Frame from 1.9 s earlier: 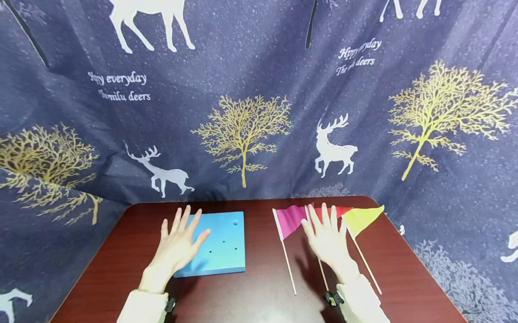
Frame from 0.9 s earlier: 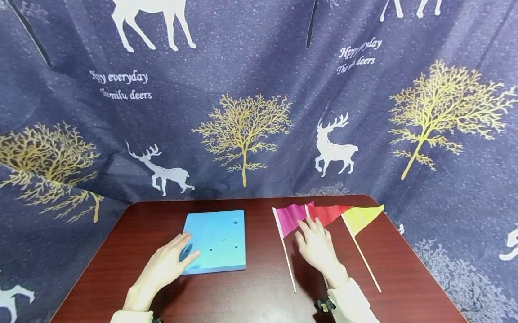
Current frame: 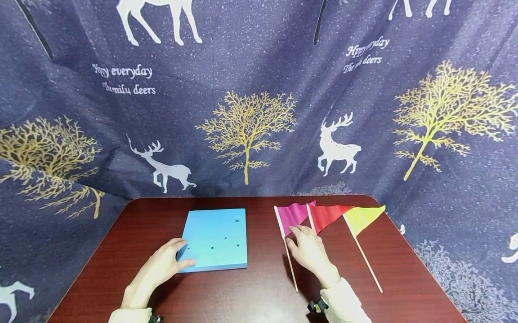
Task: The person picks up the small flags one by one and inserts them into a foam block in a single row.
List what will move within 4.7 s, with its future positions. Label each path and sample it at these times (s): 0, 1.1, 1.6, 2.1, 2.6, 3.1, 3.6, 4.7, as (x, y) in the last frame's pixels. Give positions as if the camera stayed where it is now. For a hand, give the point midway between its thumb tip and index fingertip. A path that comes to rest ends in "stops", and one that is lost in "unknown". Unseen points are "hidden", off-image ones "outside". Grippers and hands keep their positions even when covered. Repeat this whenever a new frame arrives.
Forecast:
small pink flag: (288, 222) (288, 223) (287, 223) (287, 224) (288, 219) (286, 208) (286, 193) (246, 185)
right hand: (288, 235) (286, 242) (287, 251) (284, 254) (288, 251) (287, 240) (278, 226) (233, 218)

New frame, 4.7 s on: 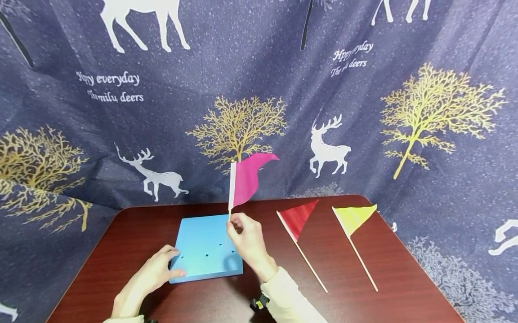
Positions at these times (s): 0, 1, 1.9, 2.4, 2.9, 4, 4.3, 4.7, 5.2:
small pink flag: (239, 189) (198, 207) (188, 219) stops
right hand: (226, 223) (184, 237) (179, 239) (179, 240) (178, 241) (180, 239) (188, 240) (212, 239) (253, 237)

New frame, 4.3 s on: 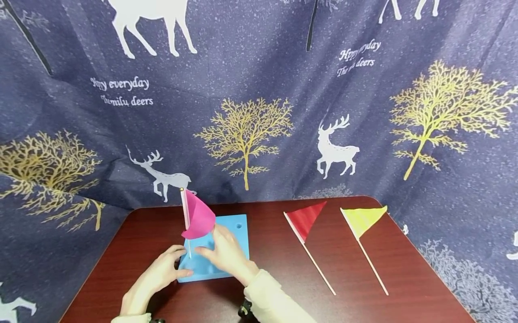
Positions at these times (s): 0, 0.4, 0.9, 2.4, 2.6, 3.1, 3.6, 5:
small red flag: (303, 227) (303, 227) (303, 227) (302, 226) (302, 227) (306, 230) (305, 227) (283, 204)
right hand: (196, 240) (219, 239) (260, 238) (310, 260) (312, 262) (314, 266) (311, 263) (278, 244)

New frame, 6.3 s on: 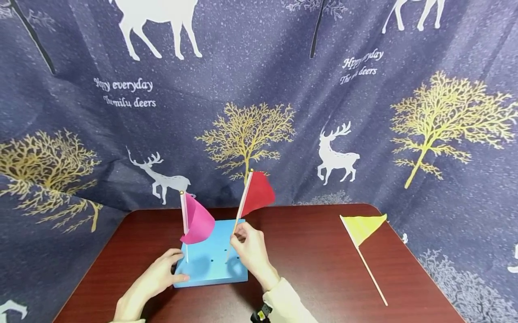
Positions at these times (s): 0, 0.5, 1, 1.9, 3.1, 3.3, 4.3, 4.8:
small red flag: (251, 199) (232, 200) (228, 203) (216, 212) (214, 203) stops
right hand: (231, 236) (214, 236) (213, 238) (208, 246) (235, 239) (249, 238) (346, 241) (365, 260)

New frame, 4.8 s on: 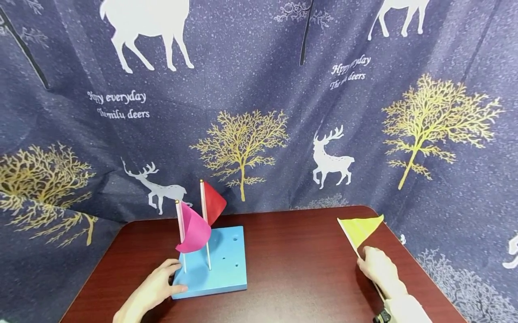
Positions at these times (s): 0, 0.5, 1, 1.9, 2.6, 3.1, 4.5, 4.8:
small yellow flag: (357, 233) (359, 233) (358, 234) (331, 219) (306, 207) (286, 202) (253, 205) (250, 206)
right hand: (363, 262) (369, 265) (365, 267) (337, 251) (308, 244) (284, 242) (241, 241) (239, 241)

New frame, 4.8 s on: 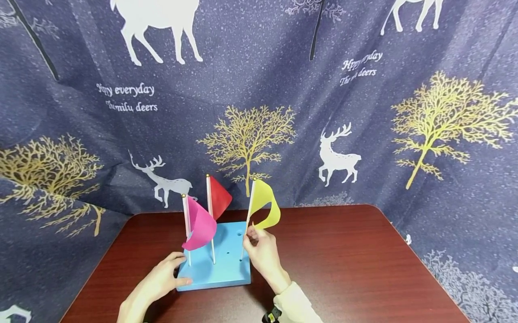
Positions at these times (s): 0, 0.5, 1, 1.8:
small yellow flag: (257, 203) (253, 206) (249, 214) (253, 210)

